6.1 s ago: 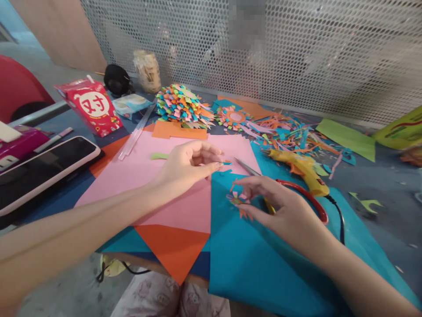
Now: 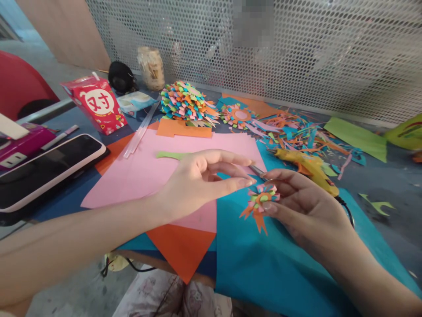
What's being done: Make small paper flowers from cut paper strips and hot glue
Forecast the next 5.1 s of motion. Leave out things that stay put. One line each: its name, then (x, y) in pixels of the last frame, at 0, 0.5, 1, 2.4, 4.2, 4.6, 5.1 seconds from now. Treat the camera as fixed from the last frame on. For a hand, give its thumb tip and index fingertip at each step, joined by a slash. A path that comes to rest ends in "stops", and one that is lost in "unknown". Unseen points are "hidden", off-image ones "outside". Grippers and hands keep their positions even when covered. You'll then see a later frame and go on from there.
small paper flower with orange ribbon tails: (262, 200) (267, 208) (260, 217) (281, 198) (239, 145) stops
left hand: (251, 182)/(251, 164) (251, 170)/(246, 179) (195, 115)/(249, 167) (249, 153)/(244, 167) (231, 146)/(226, 152) stops
right hand: (256, 209)/(264, 176) (263, 210)/(275, 203) (266, 209)/(273, 226) (288, 197)/(293, 211) unknown

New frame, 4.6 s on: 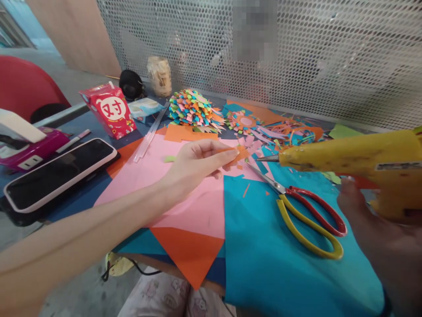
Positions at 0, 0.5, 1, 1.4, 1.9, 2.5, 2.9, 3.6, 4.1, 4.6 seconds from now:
yellow hot glue gun: hidden hidden (383, 162) (356, 151) (308, 166) (317, 172) stops
small paper flower with orange ribbon tails: (247, 151) (248, 152) (249, 154) (242, 141) (271, 171) (276, 182) (283, 191) (288, 196) (294, 205) (300, 207)
small blue paper strip: hidden hidden (256, 163) (255, 153) (279, 182) (289, 206) (294, 215) (292, 207) (294, 214) (300, 218)
left hand: (241, 152)/(235, 156) (243, 152)/(235, 157) (245, 154)/(235, 157) (238, 142)/(227, 146) (261, 169)/(246, 174) (264, 184)/(255, 183) (264, 191)/(263, 193) (267, 198)/(268, 197) (265, 204)/(276, 208) (274, 207)/(275, 211)

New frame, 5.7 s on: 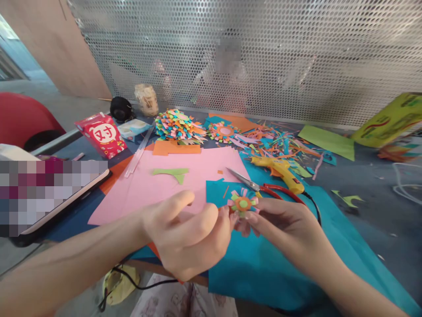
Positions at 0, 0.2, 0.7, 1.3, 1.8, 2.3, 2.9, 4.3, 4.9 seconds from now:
small paper flower with orange ribbon tails: (243, 204) (251, 206) (245, 222) (244, 232) (242, 231) (240, 214) (230, 225) (240, 211) (246, 237)
left hand: (231, 221)/(222, 226) (227, 230)/(233, 214) (229, 223)/(232, 215) (231, 227)/(233, 234) (230, 227)/(228, 225) (228, 224)/(231, 205) (234, 220)/(244, 200) (228, 188)/(227, 187) (235, 243)/(235, 227)
right hand: (237, 216)/(241, 231) (244, 208)/(245, 221) (253, 218)/(237, 218) (259, 231)/(238, 220) (259, 232)/(241, 221) (248, 220)/(239, 217) (233, 224)/(236, 236) (243, 213)/(250, 228) (254, 238)/(237, 232)

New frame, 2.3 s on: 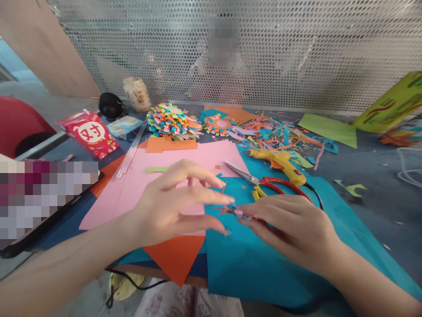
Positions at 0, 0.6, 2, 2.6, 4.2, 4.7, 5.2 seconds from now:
small paper flower with orange ribbon tails: (237, 212) (227, 224) (237, 210) (244, 238) (238, 215) (251, 183) (252, 184)
left hand: (224, 224)/(226, 204) (231, 218)/(242, 196) (223, 185)/(222, 184) (232, 246)/(230, 229) (212, 183)/(212, 181) (212, 192)/(195, 209) outside
right hand: (246, 218)/(236, 215) (231, 222)/(234, 234) (240, 211)/(248, 226) (253, 237)/(235, 230) (245, 218)/(250, 235) (258, 184)/(263, 201) (261, 183)/(256, 195)

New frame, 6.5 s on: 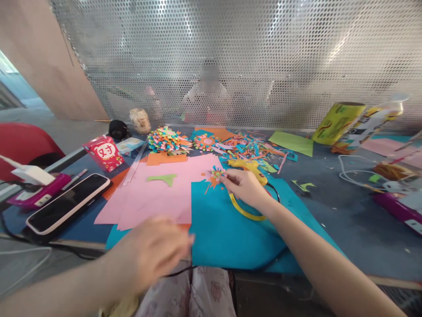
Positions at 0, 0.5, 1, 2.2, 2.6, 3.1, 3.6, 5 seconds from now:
yellow hot glue gun: (249, 167) (249, 167) (249, 167) (237, 154) (235, 155) (235, 153) (233, 154) (234, 167)
small paper flower with orange ribbon tails: (215, 177) (211, 194) (214, 204) (214, 204) (214, 204) (214, 204) (214, 204) (213, 200)
small blue paper strip: hidden hidden hidden (194, 169) (193, 169) (192, 167) (193, 169) (200, 178)
left hand: (187, 227)/(195, 214) (199, 181)/(205, 171) (190, 181)/(201, 164) (193, 174)/(192, 172) (193, 174)/(192, 172) (191, 173)/(190, 170) (193, 174)/(191, 172) (197, 180)/(198, 178)
right hand: (219, 178)/(226, 189) (220, 194)/(215, 194) (238, 179)/(226, 175) (235, 167)/(243, 157) (235, 166)/(241, 161) (236, 165)/(241, 160) (236, 167)/(241, 160) (219, 204)/(214, 204)

